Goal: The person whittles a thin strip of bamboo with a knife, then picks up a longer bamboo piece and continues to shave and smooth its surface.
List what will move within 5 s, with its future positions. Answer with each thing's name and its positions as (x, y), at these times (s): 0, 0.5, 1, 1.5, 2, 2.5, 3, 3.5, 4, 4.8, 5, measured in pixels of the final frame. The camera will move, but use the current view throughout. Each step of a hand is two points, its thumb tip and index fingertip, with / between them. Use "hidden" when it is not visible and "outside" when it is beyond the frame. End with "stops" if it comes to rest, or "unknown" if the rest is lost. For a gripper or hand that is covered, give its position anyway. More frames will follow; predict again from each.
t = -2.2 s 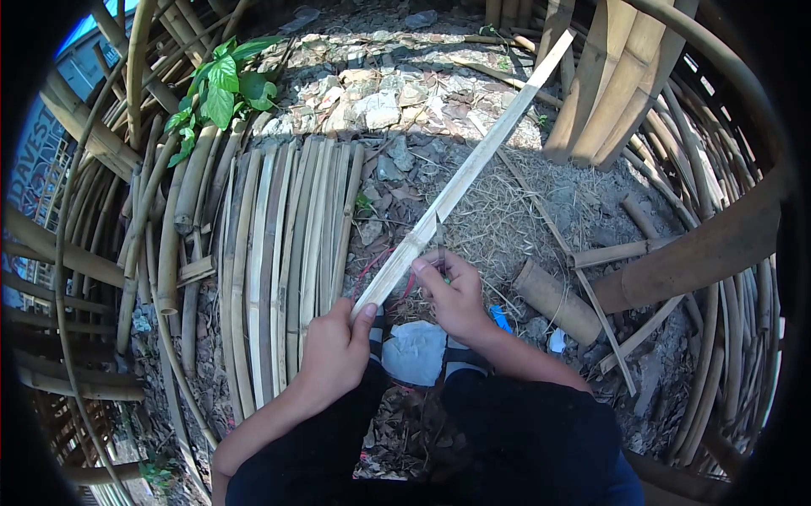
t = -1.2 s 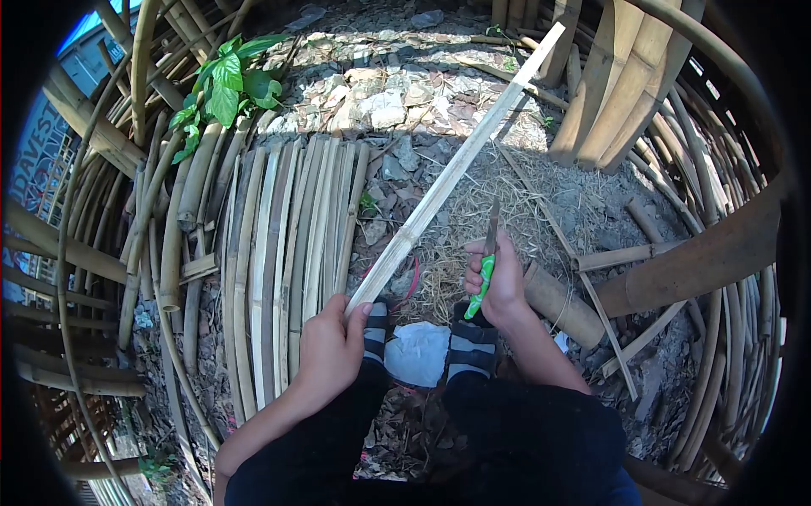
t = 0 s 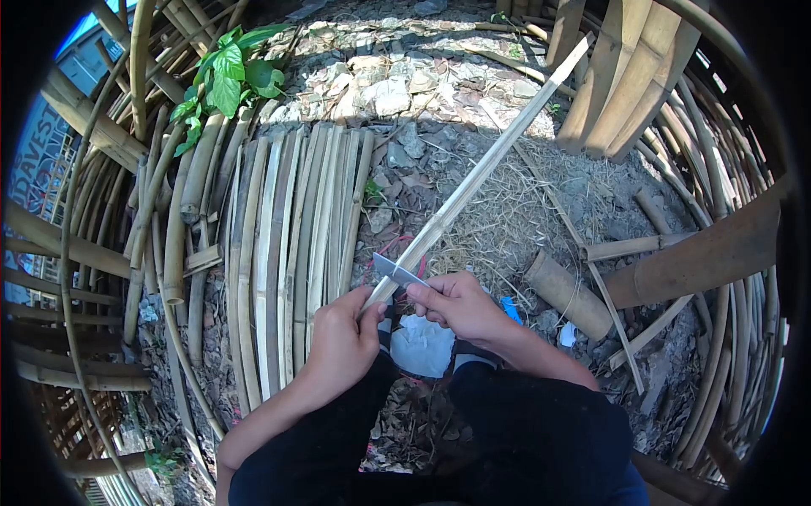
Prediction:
flat pale bamboo strip: (466, 190) (470, 188) (455, 185) (461, 192) (414, 176) (443, 183) (428, 179) (452, 188) (451, 192) (445, 184) (445, 184)
knife with green handle: (418, 282) (433, 269) (402, 286) (416, 273) (497, 227) (399, 284) (505, 212) (397, 278) (416, 260) (410, 262) (393, 285)
left hand: (377, 306)/(378, 300) (377, 303)/(375, 303) (365, 307)/(363, 312) (369, 310)/(368, 314) (341, 310)/(342, 314) (357, 313)/(354, 315) (346, 317)/(344, 320) (358, 312)/(355, 314) (357, 313)/(355, 314) (353, 313)/(349, 320) (355, 314)/(350, 320)
right hand: (411, 285)/(418, 314) (429, 273)/(440, 291) (399, 286)/(410, 316) (415, 273)/(426, 297) (494, 225)/(482, 240) (399, 284)/(414, 320) (496, 212)/(496, 250) (400, 278)/(419, 317) (419, 259)/(430, 301) (408, 265)/(424, 307) (396, 285)/(417, 322)

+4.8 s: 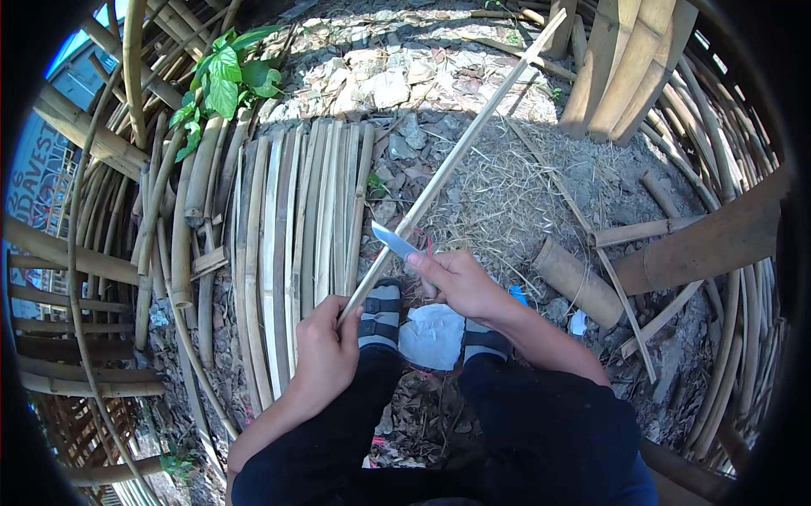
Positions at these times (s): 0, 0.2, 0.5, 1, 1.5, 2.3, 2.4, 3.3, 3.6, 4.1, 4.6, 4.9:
knife with green handle: (412, 254) (396, 279) (403, 275) (418, 267) (412, 263) (449, 245) (443, 244) (466, 204) (389, 289) (394, 287) (413, 267) (410, 263)
right hand: (410, 258)/(429, 300) (398, 278)/(422, 316) (405, 274)/(429, 310) (422, 269)/(446, 311) (413, 264)/(438, 301) (432, 251)/(458, 258) (424, 259)/(453, 261) (453, 216)/(461, 250) (396, 287)/(415, 310) (395, 293)/(418, 309) (418, 265)/(432, 296) (409, 270)/(429, 290)

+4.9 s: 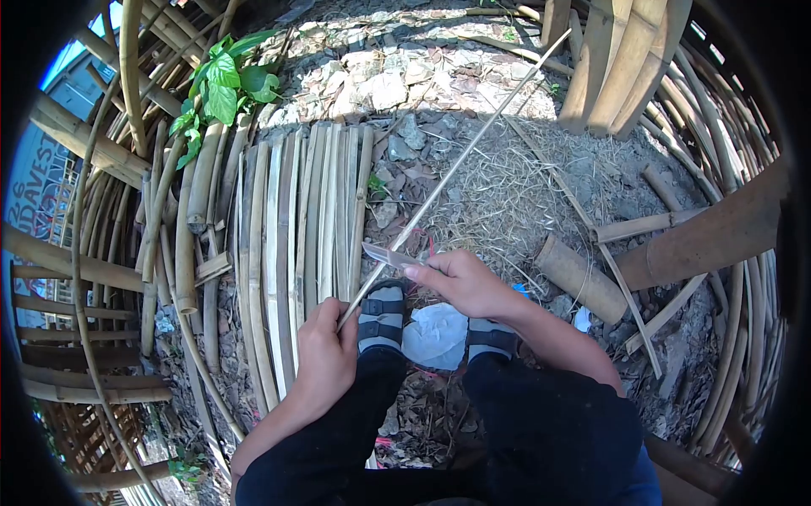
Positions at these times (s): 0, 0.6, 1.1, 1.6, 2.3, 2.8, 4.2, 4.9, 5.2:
flat pale bamboo strip: (442, 183) (431, 178) (431, 177) (445, 179) (449, 176) (447, 175) (463, 188) (420, 170) (435, 176)
knife with green handle: (409, 264) (456, 226) (423, 266) (389, 311) (412, 285) (411, 284) (432, 287) (399, 290) (398, 279)
left hand: (353, 315)/(345, 321) (349, 314)/(340, 324) (347, 308)/(348, 328) (356, 302)/(361, 330) (354, 307)/(358, 338) (353, 307)/(355, 338) (358, 316)/(360, 346) (327, 316)/(333, 343) (335, 317)/(337, 345)
right hand: (409, 271)/(429, 291) (464, 231)/(475, 265) (426, 277)/(420, 297) (389, 310)/(410, 332) (417, 285)/(433, 313) (414, 287)/(431, 315) (440, 287)/(450, 304) (401, 297)/(426, 312) (397, 283)/(419, 311)

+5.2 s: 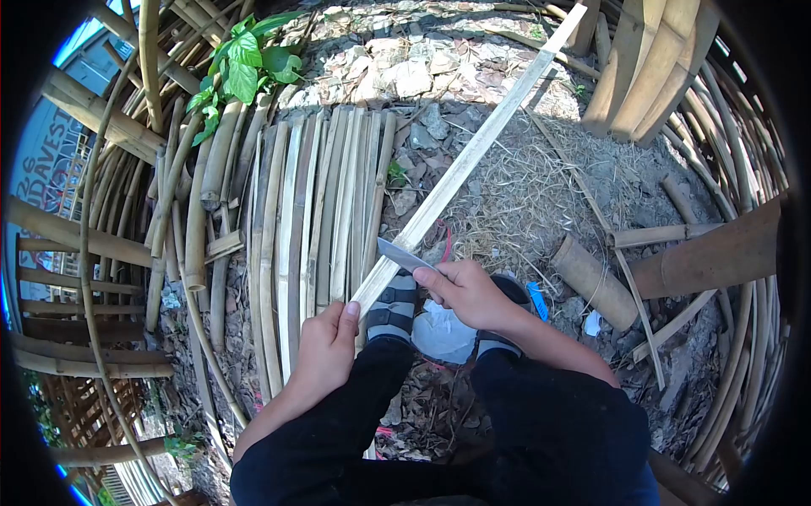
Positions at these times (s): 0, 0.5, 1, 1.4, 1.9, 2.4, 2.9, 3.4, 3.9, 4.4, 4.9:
flat pale bamboo strip: (464, 166) (463, 168) (457, 172) (476, 175) (477, 179) (468, 184) (473, 185) (470, 194) (470, 187) (471, 191) (477, 194)
knife with green handle: (419, 267) (415, 271) (498, 218) (435, 260) (425, 269) (458, 233) (434, 253) (427, 269) (428, 265) (435, 264) (422, 284)
left hand: (351, 302)/(351, 331) (354, 306)/(358, 337) (352, 308)/(358, 340) (362, 308)/(358, 344) (360, 306)/(350, 339) (355, 308)/(346, 340) (357, 310)/(347, 340) (355, 312)/(345, 341) (356, 315)/(351, 353) stops
right hand: (419, 272)/(438, 301) (416, 276)/(437, 302) (503, 218)/(495, 259) (434, 267)/(447, 295) (426, 274)/(444, 305) (459, 236)/(472, 276) (436, 256)/(449, 290) (431, 267)/(451, 301) (428, 268)/(446, 299) (435, 266)/(457, 297) (423, 284)/(448, 318)

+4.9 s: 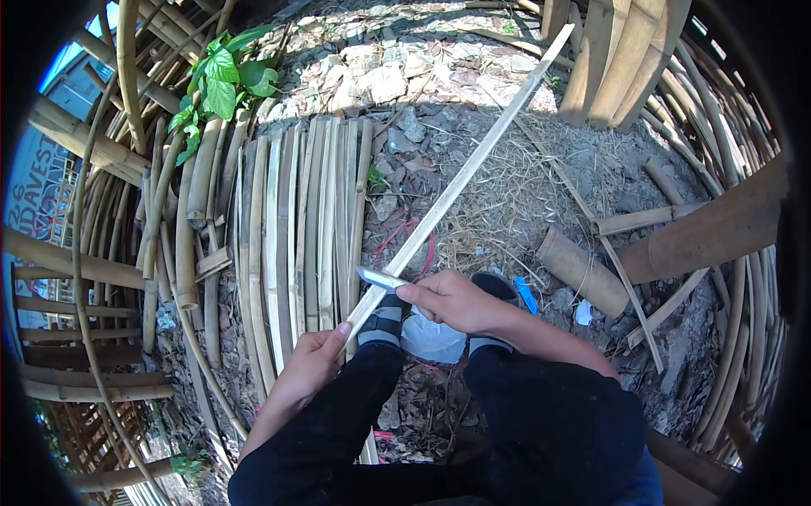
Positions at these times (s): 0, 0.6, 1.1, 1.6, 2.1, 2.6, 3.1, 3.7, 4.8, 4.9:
flat pale bamboo strip: (450, 194) (448, 195) (455, 198) (451, 202) (465, 198) (453, 208) (459, 202) (453, 204) (431, 241) (431, 245)
knife with green handle: (400, 287) (426, 262) (418, 268) (428, 264) (413, 282) (500, 190) (437, 259) (469, 224) (406, 274) (402, 282)
right hand: (401, 287)/(430, 319) (427, 265)/(450, 295) (420, 275)/(444, 304) (428, 265)/(457, 296) (417, 280)/(444, 311) (493, 189)/(512, 227) (441, 261)/(466, 290) (469, 223)/(485, 263) (408, 272)/(426, 306) (403, 279)/(426, 312)

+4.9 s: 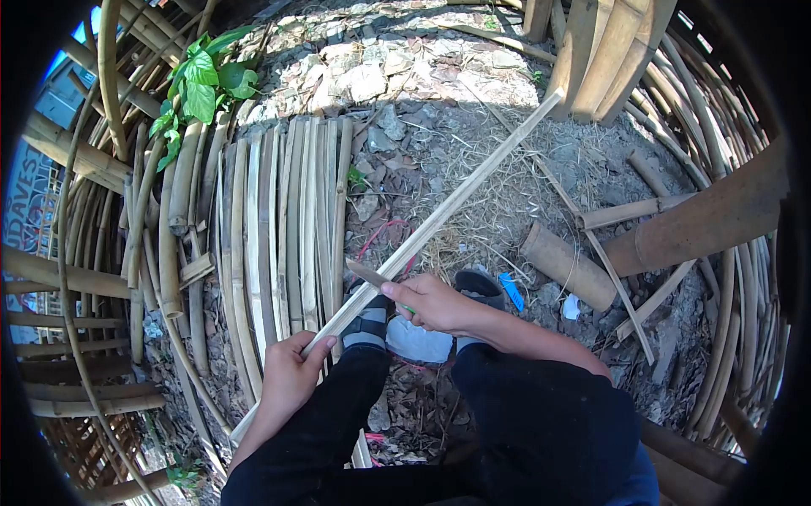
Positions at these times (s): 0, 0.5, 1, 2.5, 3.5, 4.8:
flat pale bamboo strip: (412, 245) (404, 259) (407, 258) (408, 255) (412, 259) (420, 255)
knife with green handle: (384, 285) (395, 281) (403, 286) (444, 241) (420, 269) (417, 274)
left hand: (330, 339)/(326, 352) (332, 337)/(320, 347) (333, 335)/(320, 347) (330, 337)/(326, 326) (341, 334)/(331, 318) (343, 339)/(339, 328)
right hand: (384, 281)/(409, 314) (396, 277)/(415, 310) (406, 280)/(427, 313) (446, 236)/(456, 273) (424, 265)/(442, 298) (418, 268)/(436, 301)

